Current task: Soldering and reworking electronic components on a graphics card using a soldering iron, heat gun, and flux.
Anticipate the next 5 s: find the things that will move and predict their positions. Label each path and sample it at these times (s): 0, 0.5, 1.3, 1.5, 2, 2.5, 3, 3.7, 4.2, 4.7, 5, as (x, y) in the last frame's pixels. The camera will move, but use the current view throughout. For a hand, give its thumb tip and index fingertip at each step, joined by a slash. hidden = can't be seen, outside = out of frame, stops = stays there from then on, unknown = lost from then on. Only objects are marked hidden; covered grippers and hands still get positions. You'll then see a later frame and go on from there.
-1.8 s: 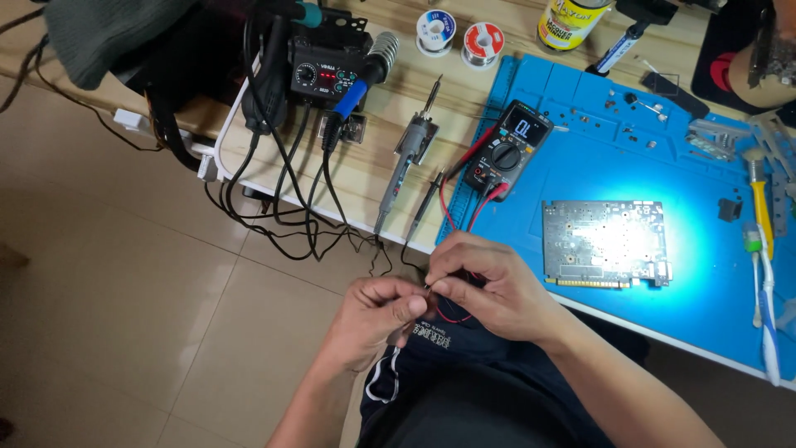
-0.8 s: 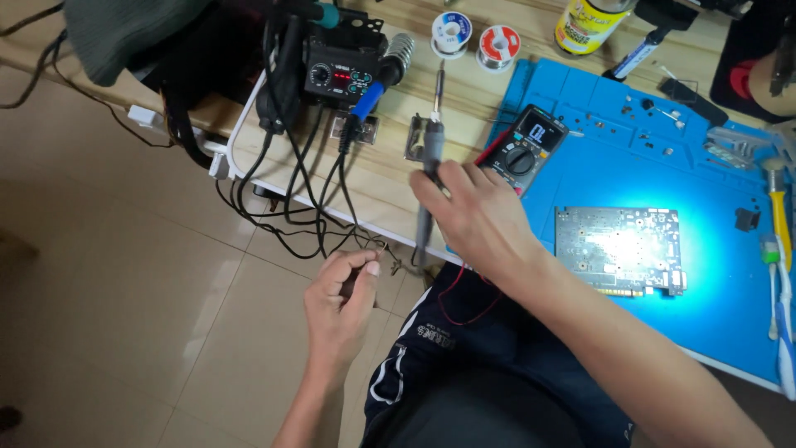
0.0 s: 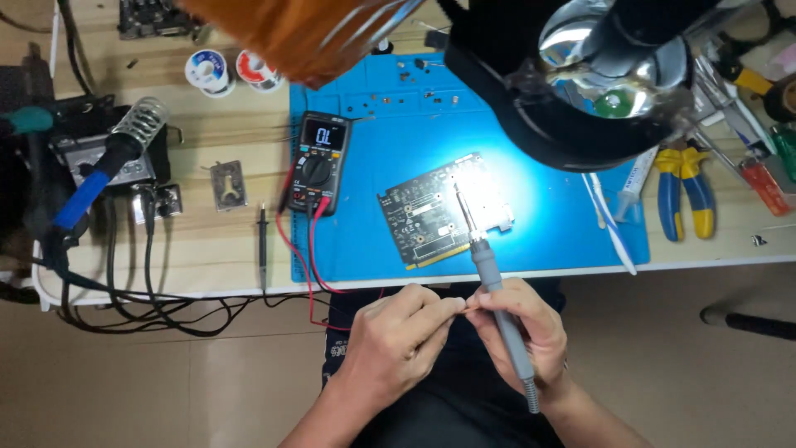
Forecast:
grey soldering iron: (496, 294) (533, 269) (581, 242) (580, 245) (578, 242) (579, 249) (571, 251) (567, 251) (567, 251) (565, 253) (554, 267)
desoldering braid spool: (433, 321) (440, 299) (442, 178) (445, 173) (446, 172) (452, 174) hidden hidden hidden hidden hidden
left hand: (450, 310)/(462, 302) (469, 287)/(475, 294) (434, 178)/(431, 200) (435, 168)/(428, 187) (442, 174)/(437, 184) (444, 173)/(442, 176) (450, 165)/(439, 170) (446, 163)/(434, 172) (446, 163)/(436, 172) (447, 172)/(440, 181) (446, 172)/(440, 187)
right hand: (471, 313)/(479, 301) (495, 288)/(509, 280) (580, 258)/(570, 228) (570, 245)/(562, 231) (565, 234)/(560, 231) (561, 240)/(553, 238) (552, 243)/(544, 242) (547, 245)/(537, 242) (545, 244)/(537, 241) (544, 245)/(536, 244) (529, 256)/(522, 249)

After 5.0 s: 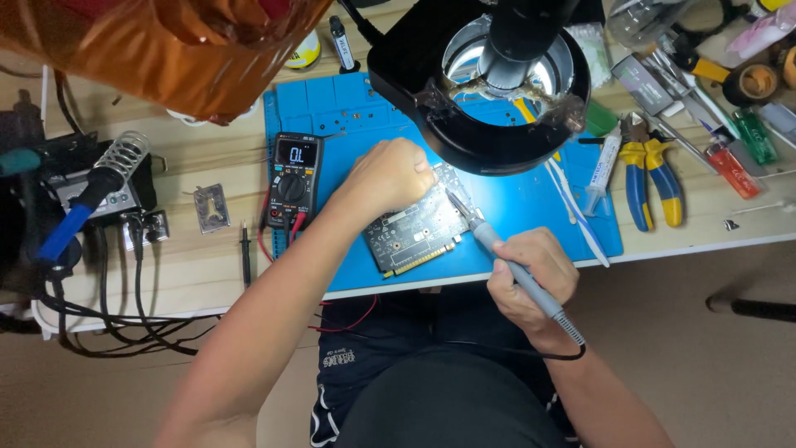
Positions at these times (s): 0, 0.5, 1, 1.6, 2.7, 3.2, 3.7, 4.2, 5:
left hand: (419, 178)/(415, 193) (423, 178)/(417, 191) (428, 182)/(421, 189) (422, 179)/(422, 183) (424, 180)/(427, 188) (425, 179)/(424, 187) (420, 177)/(422, 188) (430, 184)/(429, 184) (430, 178)/(429, 178)

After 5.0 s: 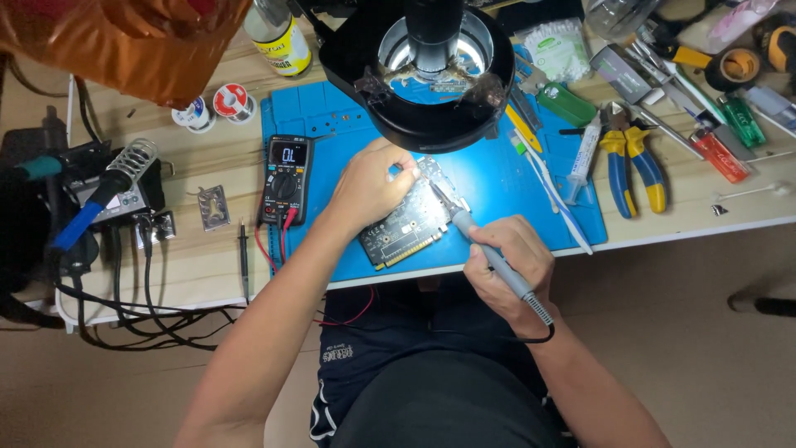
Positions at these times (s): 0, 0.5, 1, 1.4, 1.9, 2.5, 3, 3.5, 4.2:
grey soldering iron: (486, 249) (506, 244) (505, 237) (504, 237) (516, 232) (506, 201) (500, 208) stops
desoldering braid spool: (394, 171) (389, 167) (375, 184) (371, 193) (366, 204) (360, 219) hidden hidden (400, 203)
blue and yellow cutting pliers: (628, 156) (628, 156) (628, 156) (628, 156) (628, 156) (628, 156) (628, 156) (617, 153) (557, 205)
left hand: (413, 173)/(413, 173) (408, 169)/(407, 167) (398, 176)/(404, 171) (405, 206)/(416, 210) (399, 198)/(404, 199) (386, 203)/(384, 200) (395, 196)/(397, 196) (410, 196)/(411, 198) (425, 185)/(420, 194)
right hand: (476, 239)/(470, 235) (495, 234)/(490, 224) (495, 234)/(497, 217) (491, 238)/(495, 219) (547, 259)/(510, 243) (506, 231)/(509, 193) (486, 236)/(507, 201) (603, 187)/(633, 169) (546, 235)/(548, 234)

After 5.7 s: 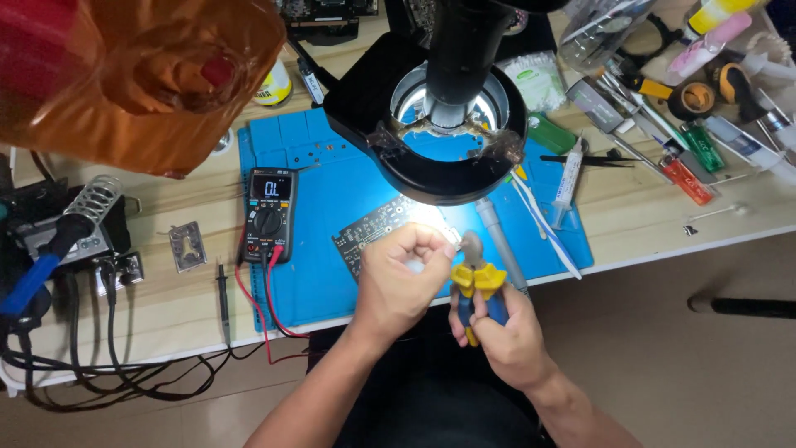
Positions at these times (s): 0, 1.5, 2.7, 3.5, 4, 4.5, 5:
desoldering braid spool: (415, 261) (405, 266) hidden (327, 186) stops
blue and yellow cutting pliers: (479, 286) (459, 294) (478, 257) (585, 221) (643, 202) stops
left hand: (447, 250)/(449, 255) (432, 255)/(436, 262) (388, 139)/(377, 146) (221, 381)/(228, 362) (205, 330)/(210, 323) (238, 296)/(218, 281) (238, 293)/(214, 283)
right hand: (471, 313)/(479, 313) (462, 331)/(469, 325) (503, 276)/(485, 272) unknown

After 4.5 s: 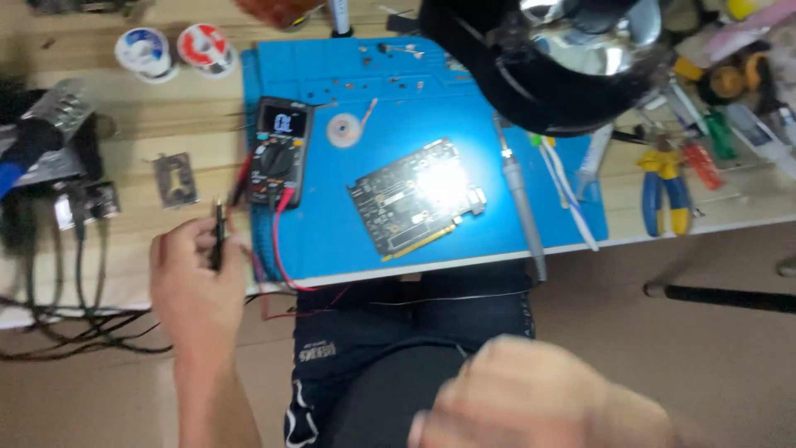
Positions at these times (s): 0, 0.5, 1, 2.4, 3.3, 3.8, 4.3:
flux syringe: (593, 156) (596, 157) (650, 157) (463, 227) stops
left hand: (231, 242)/(209, 223) (235, 237)/(208, 222) (415, 241)/(408, 232) (456, 240)/(444, 214) (456, 230)/(447, 206) stops
right hand: (427, 446)/(416, 430) (585, 181)/(582, 154) (662, 170)/(656, 164) (467, 284)/(468, 239) (461, 268)/(464, 229) stops

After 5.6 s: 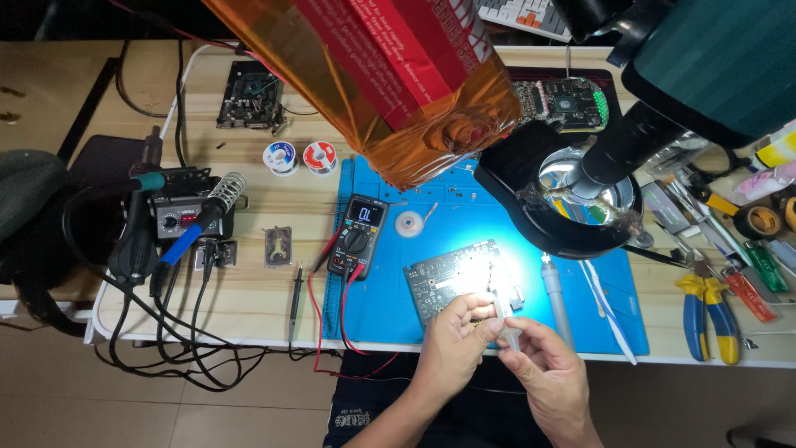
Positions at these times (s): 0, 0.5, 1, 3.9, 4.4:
flux syringe: (505, 319) (506, 319) (507, 319) (748, 294) (748, 294)
black hot air gun: (136, 230) (136, 230) (136, 230) (356, 403) (386, 380)
left hand: (501, 322)/(495, 302) (501, 321)/(495, 302) (500, 320)/(494, 301) outside unknown
right hand: (503, 355)/(509, 320) (503, 354)/(509, 320) (504, 354)/(510, 320) outside (362, 388)/(359, 376)

